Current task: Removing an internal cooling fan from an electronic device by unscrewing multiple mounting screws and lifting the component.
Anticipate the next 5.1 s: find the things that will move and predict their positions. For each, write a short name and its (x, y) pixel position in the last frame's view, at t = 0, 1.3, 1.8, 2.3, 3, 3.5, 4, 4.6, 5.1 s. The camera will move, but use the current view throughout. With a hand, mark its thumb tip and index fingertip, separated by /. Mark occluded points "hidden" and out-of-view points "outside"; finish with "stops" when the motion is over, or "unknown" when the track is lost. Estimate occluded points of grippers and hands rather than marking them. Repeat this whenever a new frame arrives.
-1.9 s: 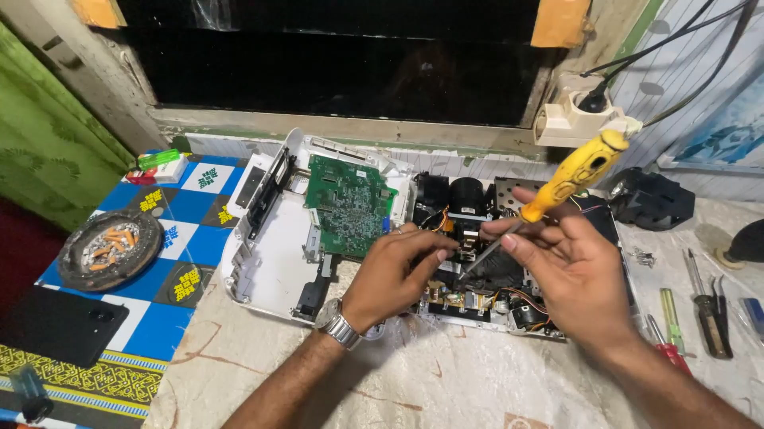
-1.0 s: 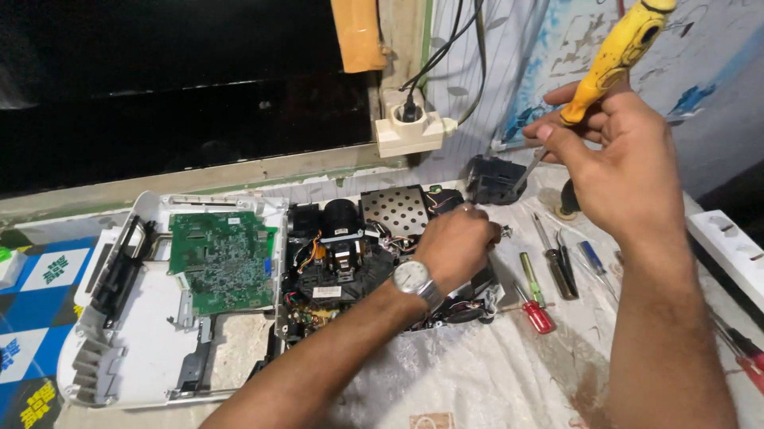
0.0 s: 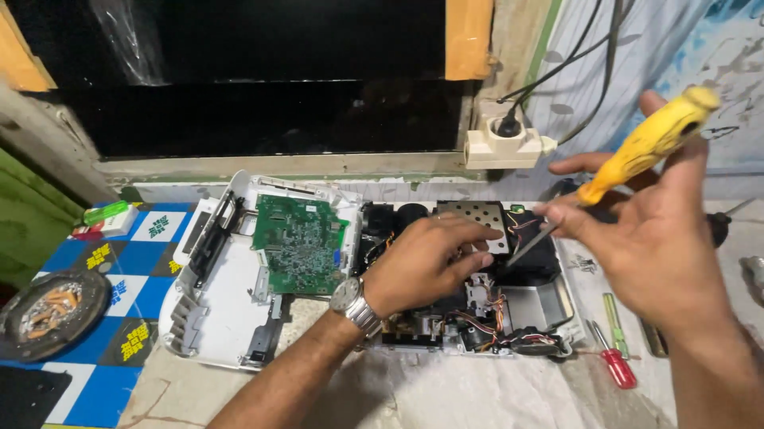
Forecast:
yellow-handled screwdriver: (603, 185) (513, 218) (506, 214) (516, 211) (489, 223) (492, 221) (496, 219) (494, 228) (501, 217)
left hand: (491, 259)/(499, 238) (450, 272)/(478, 258) (442, 254)/(463, 241) (424, 231)/(441, 219) (473, 270)/(471, 260) (460, 270)/(476, 252) (461, 275)/(479, 243) (455, 276)/(477, 247) (455, 278)/(480, 245)
right hand: (557, 214)/(644, 99) (495, 240)/(542, 172) (489, 237)/(525, 170) (497, 232)/(542, 164) (479, 250)/(493, 189) (477, 247)/(494, 184) (480, 240)/(502, 182) (474, 248)/(501, 193) (479, 236)/(512, 177)

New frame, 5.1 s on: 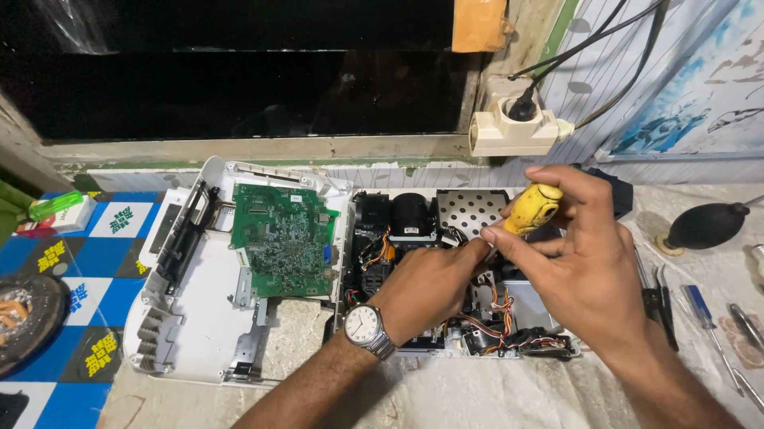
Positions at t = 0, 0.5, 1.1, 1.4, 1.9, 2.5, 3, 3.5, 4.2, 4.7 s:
yellow-handled screwdriver: (521, 219) (516, 220) (516, 223) (520, 223) (511, 213) (507, 225) (505, 221) (503, 219) (505, 237) (504, 229)
left hand: (458, 277)/(486, 241) (460, 277)/(488, 232) (453, 282)/(481, 237) (455, 279)/(480, 257) (470, 271)/(482, 250) (460, 275)/(478, 263) (471, 265)/(483, 256) (473, 266)/(481, 256) (480, 273)/(480, 255) (481, 263)/(483, 255)
right hand: (494, 239)/(536, 173) (496, 239)/(532, 173) (482, 244)/(535, 172) (497, 219)/(546, 172) (503, 201)/(511, 170) (502, 182)/(515, 177) (492, 185)/(490, 155) (506, 184)/(513, 153) (530, 201)/(493, 188) (514, 190)/(489, 175)

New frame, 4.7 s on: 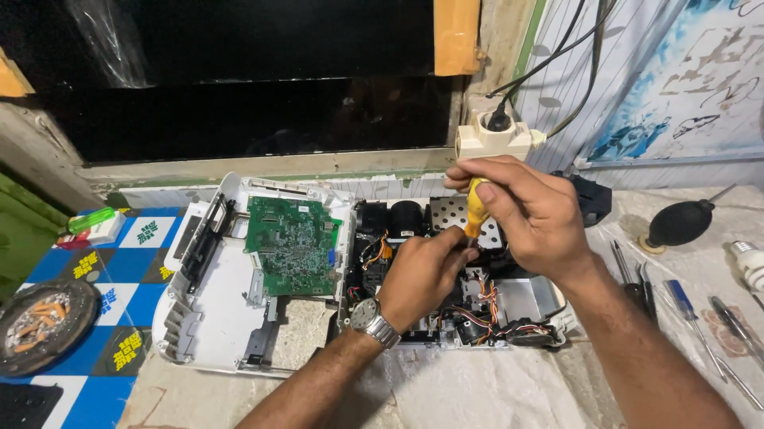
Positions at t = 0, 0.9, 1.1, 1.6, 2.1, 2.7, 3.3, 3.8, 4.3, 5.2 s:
yellow-handled screwdriver: (475, 214) (489, 217) (484, 215) (488, 215) (484, 217) (487, 213) (480, 213) (491, 210) (507, 207) (563, 172)
left hand: (467, 255)/(469, 248) (482, 255)/(479, 249) (475, 253)/(477, 253) (480, 259)/(477, 249) (475, 260)/(463, 257) (472, 269)/(465, 261) (470, 272)/(462, 266) (470, 268)/(466, 261) (455, 258)/(463, 259) (465, 271)/(470, 264)
right hand: (481, 181)/(461, 171) (504, 180)/(468, 170) (476, 198)/(470, 168) (490, 194)/(467, 150) (463, 253)/(471, 230) (464, 245)/(464, 241) (475, 252)/(477, 234) (474, 250)/(480, 218) (489, 247)/(486, 205) (530, 215)/(539, 175)

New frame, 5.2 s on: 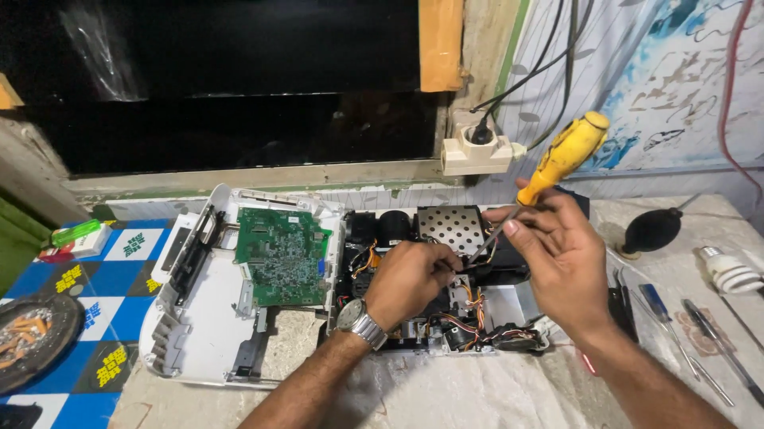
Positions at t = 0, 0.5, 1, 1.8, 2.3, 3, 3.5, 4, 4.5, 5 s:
yellow-handled screwdriver: (540, 184) (690, 138) (690, 142) (453, 174) (401, 169) (366, 196) (354, 202) (360, 201) stops
left hand: (452, 279)/(456, 271) (543, 253)/(542, 266) (559, 250)/(565, 245) (367, 245)/(367, 221) (349, 253)/(371, 232) (352, 253)/(369, 249) (369, 254)/(367, 248) (364, 250)/(366, 247) stops
right hand: (510, 224)/(518, 186) (638, 171)/(687, 148) (640, 170)/(684, 135) (440, 179)/(430, 173) (389, 182)/(418, 93) (356, 210)/(365, 145) (347, 220)/(342, 159) (353, 219)/(354, 158) stops

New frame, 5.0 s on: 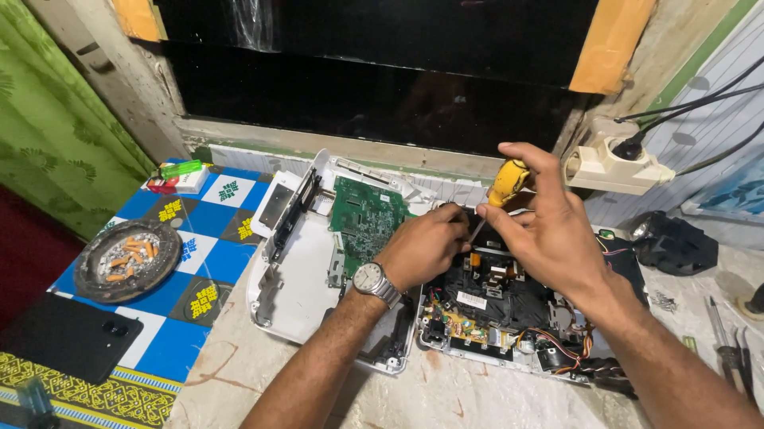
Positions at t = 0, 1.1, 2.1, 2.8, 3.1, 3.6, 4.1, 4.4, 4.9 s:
left hand: (465, 244)/(464, 244) (458, 246)/(463, 243) (461, 249)/(462, 244) (464, 246)/(463, 245) (463, 248)/(463, 244) (478, 240)/(475, 240) (491, 233)/(477, 227) (495, 232)/(471, 228) (480, 235)/(472, 234)
right hand: (483, 212)/(505, 149) (479, 208)/(508, 145) (477, 185)/(479, 179) (486, 199)/(482, 201) (494, 204)/(481, 192) (484, 195)/(473, 162) (475, 168)/(488, 143) (489, 166)/(499, 142) (468, 226)/(479, 194)

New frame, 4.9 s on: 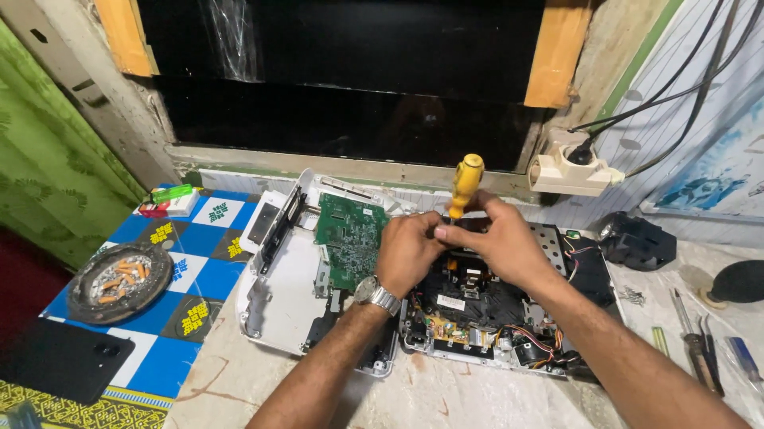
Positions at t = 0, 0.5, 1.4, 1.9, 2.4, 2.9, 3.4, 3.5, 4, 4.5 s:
yellow-handled screwdriver: (460, 200) (463, 193) (452, 209) (467, 199) (462, 204) (469, 202) (464, 205) (465, 203) (488, 188) (525, 180)
left hand: (454, 240)/(447, 241) (443, 257)/(438, 239) (428, 250)/(430, 241) (430, 249)/(432, 243) (428, 251)/(432, 247) (428, 250)/(433, 245) (429, 249)/(434, 244) (429, 249)/(433, 243) (432, 253)/(436, 248) (455, 254)/(455, 247)
right hand: (439, 231)/(450, 202) (450, 222)/(449, 204) (434, 238)/(438, 229) (459, 228)/(454, 189) (454, 235)/(447, 201) (460, 231)/(451, 200) (456, 236)/(447, 207) (457, 232)/(449, 206) (475, 218)/(468, 185) (501, 211)/(502, 174)

